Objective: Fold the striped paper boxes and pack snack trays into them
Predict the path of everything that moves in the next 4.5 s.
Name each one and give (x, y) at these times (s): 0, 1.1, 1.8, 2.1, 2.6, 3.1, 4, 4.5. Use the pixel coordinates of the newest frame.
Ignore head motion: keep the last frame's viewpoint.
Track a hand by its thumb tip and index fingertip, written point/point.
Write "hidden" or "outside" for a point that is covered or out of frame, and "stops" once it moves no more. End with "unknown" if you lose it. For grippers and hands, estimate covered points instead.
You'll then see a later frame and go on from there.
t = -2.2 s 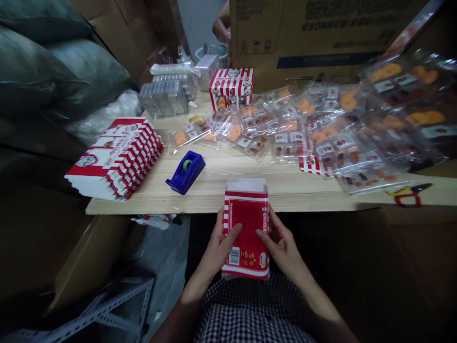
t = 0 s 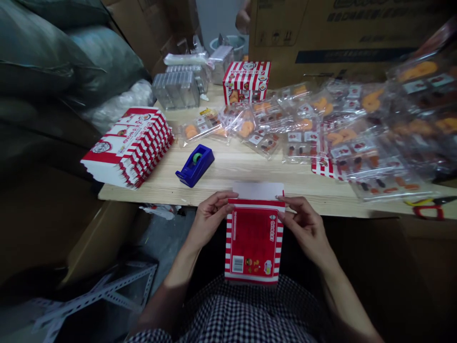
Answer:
red and white striped paper box: (254, 237) (253, 249) (252, 252) (251, 248) (251, 249) (253, 251) (256, 261) (256, 265)
left hand: (234, 206)/(236, 196) (235, 208)/(236, 196) (234, 210)/(237, 203) (234, 209)/(236, 204) (232, 210)/(234, 206) (233, 210)/(235, 203) (238, 216)/(242, 212) (246, 222)/(253, 216)
right hand: (280, 214)/(280, 201) (268, 209)/(271, 194) (267, 212)/(271, 210) (266, 208)/(268, 198) (286, 202)/(285, 203) (295, 204)/(295, 205) (275, 218)/(272, 217) (274, 223)/(271, 220)

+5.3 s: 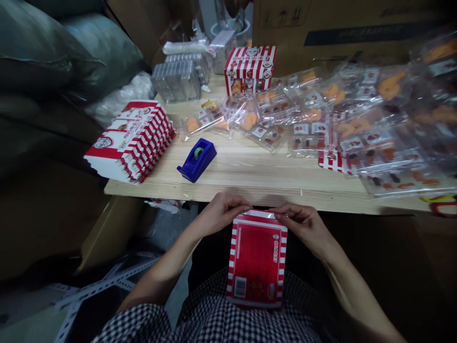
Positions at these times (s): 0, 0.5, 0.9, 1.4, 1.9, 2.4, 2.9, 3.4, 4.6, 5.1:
red and white striped paper box: (257, 259) (256, 261) (253, 263) (258, 255) (259, 231) (251, 238) (246, 227) (242, 222) (263, 214) (256, 179)
left hand: (250, 208)/(256, 212) (251, 212)/(252, 215) (239, 216)/(252, 215) (241, 218)/(247, 208) (193, 175)/(182, 166) (184, 163)/(184, 168) (183, 183)/(183, 184) (239, 222)/(219, 195) (242, 217)/(243, 210) (241, 165)/(241, 161)
right hand: (275, 216)/(270, 213) (273, 218)/(269, 214) (274, 221)/(264, 216) (281, 221)/(273, 214) (284, 216)/(283, 208) (281, 225)/(280, 215) (277, 222)/(276, 212) (263, 240)/(254, 233) (303, 197)/(304, 193) (300, 171)/(302, 164)

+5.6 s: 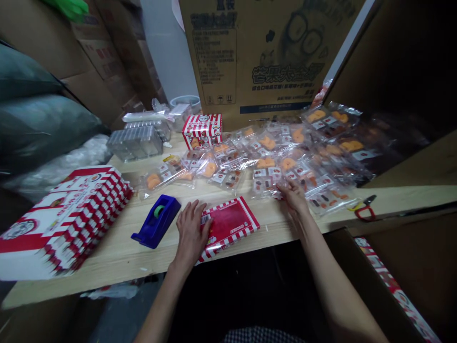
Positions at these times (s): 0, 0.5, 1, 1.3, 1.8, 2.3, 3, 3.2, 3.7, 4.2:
red and white striped paper box: (227, 226) (221, 238) (225, 229) (225, 235) (226, 237) (229, 235) (230, 234) (232, 234) stops
clear plastic snack tray: (267, 175) (215, 183) (131, 290) (160, 283) (166, 276) (165, 271) (169, 263) (170, 264) (174, 260) (193, 254)
left hand: (208, 218)/(205, 205) (207, 234)/(211, 206) (105, 323)/(93, 312) (134, 306)/(137, 288) (146, 290)/(154, 276) (141, 281)/(151, 268) (144, 264)/(139, 247) (146, 267)/(137, 251) (147, 263)/(138, 253) (171, 260)/(165, 250)
right hand: (276, 184)/(283, 179) (234, 253)/(244, 204) (228, 252)/(206, 215) (230, 255)/(206, 221) (230, 258)/(205, 224) (231, 255)/(209, 221) (234, 255)/(212, 226) stops

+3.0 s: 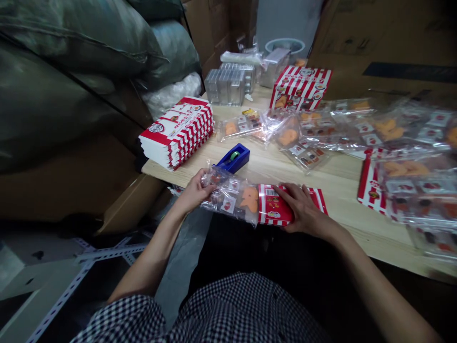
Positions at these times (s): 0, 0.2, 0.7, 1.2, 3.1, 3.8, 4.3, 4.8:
red and white striped paper box: (291, 205) (292, 206) (296, 205) (295, 205) (289, 198) stops
clear plastic snack tray: (230, 197) (230, 198) (234, 197) (247, 201) (246, 187) (246, 187) (246, 187) (249, 185)
left hand: (221, 187)/(217, 174) (222, 190)/(215, 176) (221, 188)/(214, 178) (235, 196)/(231, 187) unknown

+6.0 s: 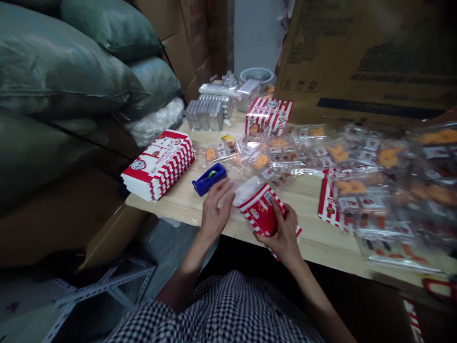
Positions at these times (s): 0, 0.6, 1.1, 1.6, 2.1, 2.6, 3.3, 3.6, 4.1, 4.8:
red and white striped paper box: (264, 210) (279, 215) (279, 215) (278, 216) (279, 215) (271, 254) (263, 266) stops
left hand: (240, 200)/(238, 190) (263, 217)/(263, 189) (264, 218)/(269, 204) (254, 210)/(255, 193) (257, 204)/(261, 201) (254, 218)/(256, 220) (253, 225)/(250, 231) (255, 225)/(258, 215) (254, 230)/(261, 230) (260, 229)/(266, 228)
right hand: (256, 230)/(273, 200) (297, 228)/(305, 209) (288, 232)/(280, 221) (295, 229)/(290, 218) (302, 229)/(315, 214) (294, 232)/(288, 222) (283, 234)/(282, 237) (282, 231)/(280, 218) (284, 241)/(276, 242) (278, 233)/(270, 227)

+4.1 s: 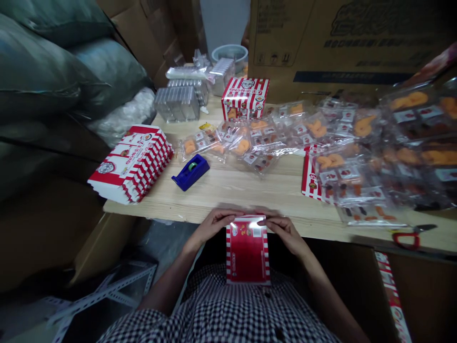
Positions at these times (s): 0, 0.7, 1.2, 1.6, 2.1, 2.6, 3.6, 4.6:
red and white striped paper box: (248, 250) (250, 249) (250, 248) (252, 248) (249, 250) (247, 252) (257, 244) (257, 209)
left hand: (238, 217)/(246, 215) (244, 215)/(251, 212) (246, 215)/(249, 214) (239, 220)/(246, 210) (233, 218)/(240, 213) (231, 227)/(237, 220) (183, 190)/(182, 195) (204, 210)/(207, 207)
right hand: (268, 222)/(262, 225) (261, 216)/(254, 211) (261, 216)/(255, 213) (268, 223)/(260, 216) (263, 224)/(256, 216) (260, 226)/(253, 218) (276, 226)/(272, 217) (274, 221)/(268, 213)

